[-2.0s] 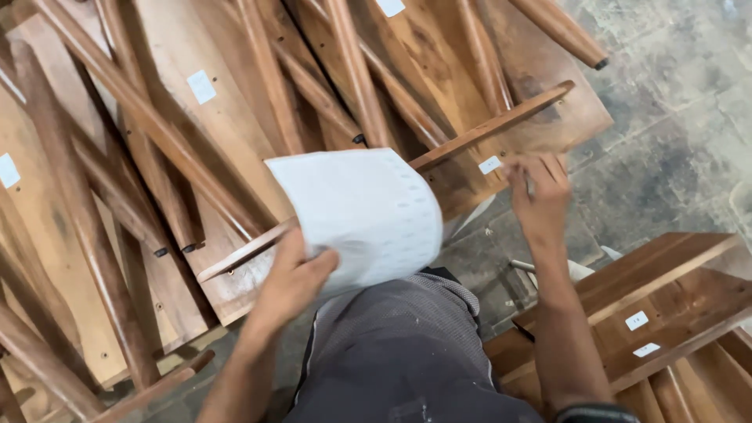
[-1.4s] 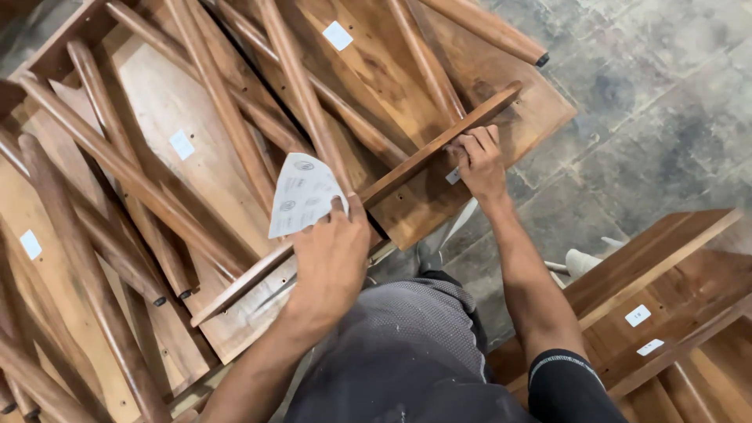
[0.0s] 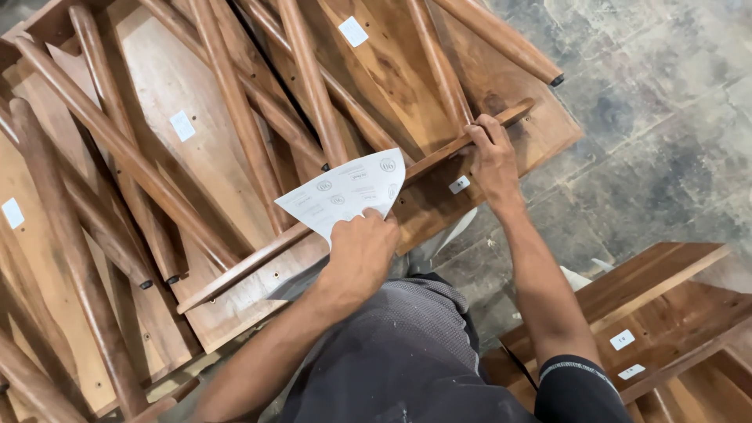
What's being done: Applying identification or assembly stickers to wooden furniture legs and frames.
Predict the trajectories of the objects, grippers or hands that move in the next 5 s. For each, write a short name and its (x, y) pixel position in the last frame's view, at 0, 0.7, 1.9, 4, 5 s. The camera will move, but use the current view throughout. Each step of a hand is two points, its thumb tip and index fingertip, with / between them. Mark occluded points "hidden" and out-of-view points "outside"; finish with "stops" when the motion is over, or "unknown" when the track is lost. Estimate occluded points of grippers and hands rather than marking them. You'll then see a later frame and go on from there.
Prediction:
white sheet of printed stickers: (350, 193) (351, 194) (316, 187) hidden (181, 203)
left hand: (379, 241)/(380, 233) (381, 241)/(382, 232) (343, 269)/(348, 211) unknown
right hand: (473, 146)/(468, 127) (467, 153)/(463, 128) (468, 151)/(461, 127) (293, 362)/(308, 370) (286, 229)/(301, 222)

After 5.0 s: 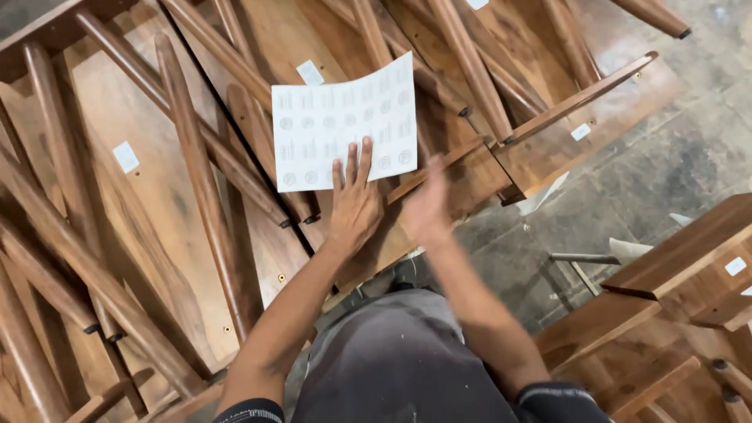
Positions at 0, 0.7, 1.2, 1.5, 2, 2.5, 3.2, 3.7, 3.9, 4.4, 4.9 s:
white sheet of printed stickers: (344, 129) (347, 126) (344, 125) (341, 113) (382, 184) (388, 230) (379, 237) (268, 206) (230, 220) (246, 235) (265, 230)
small white label sticker: hidden hidden hidden hidden hidden hidden hidden (449, 204) (442, 202) (435, 196) (438, 197)
left hand: (370, 188)/(373, 153) (371, 189)/(375, 156) (370, 188)/(373, 152) (358, 174)/(360, 162) (350, 213)/(341, 173) (337, 283)/(349, 215) (366, 270)/(390, 249) (263, 265)/(280, 244) (238, 278)/(242, 254) (239, 285)/(251, 259) (251, 276)/(265, 254)
right hand: (435, 160)/(426, 165) (460, 202)/(439, 188) (398, 254)/(393, 230) (464, 275)/(453, 284) (551, 194)/(559, 157) (445, 223)/(470, 153) (414, 237)/(409, 221) (460, 198)/(462, 195) (448, 195)/(450, 192) (439, 195)/(442, 179) (453, 217)/(437, 193)

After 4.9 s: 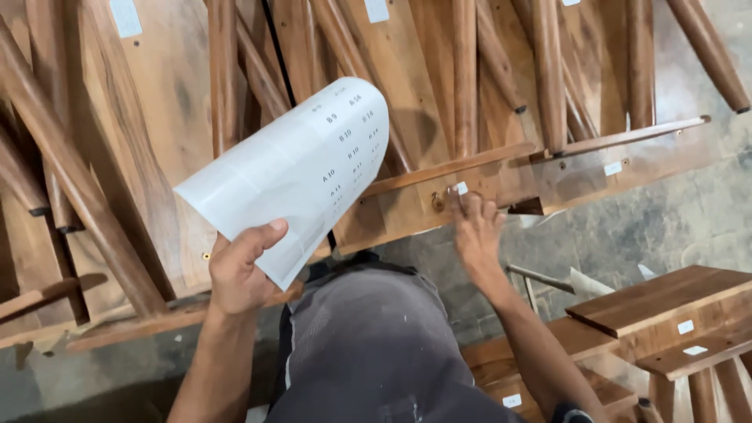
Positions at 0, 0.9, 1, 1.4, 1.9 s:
white sheet of printed stickers: (300, 174) (367, 183) (385, 183) (405, 204) (265, 69)
left hand: (273, 221)/(290, 199) (337, 217)/(359, 198) (351, 219)/(373, 206) (364, 257)/(396, 227) (371, 163)/(367, 154)
right hand: (466, 213)/(459, 184) (482, 231)/(474, 203) (481, 224)/(484, 197) (442, 227)/(445, 206) (488, 195)/(494, 188)

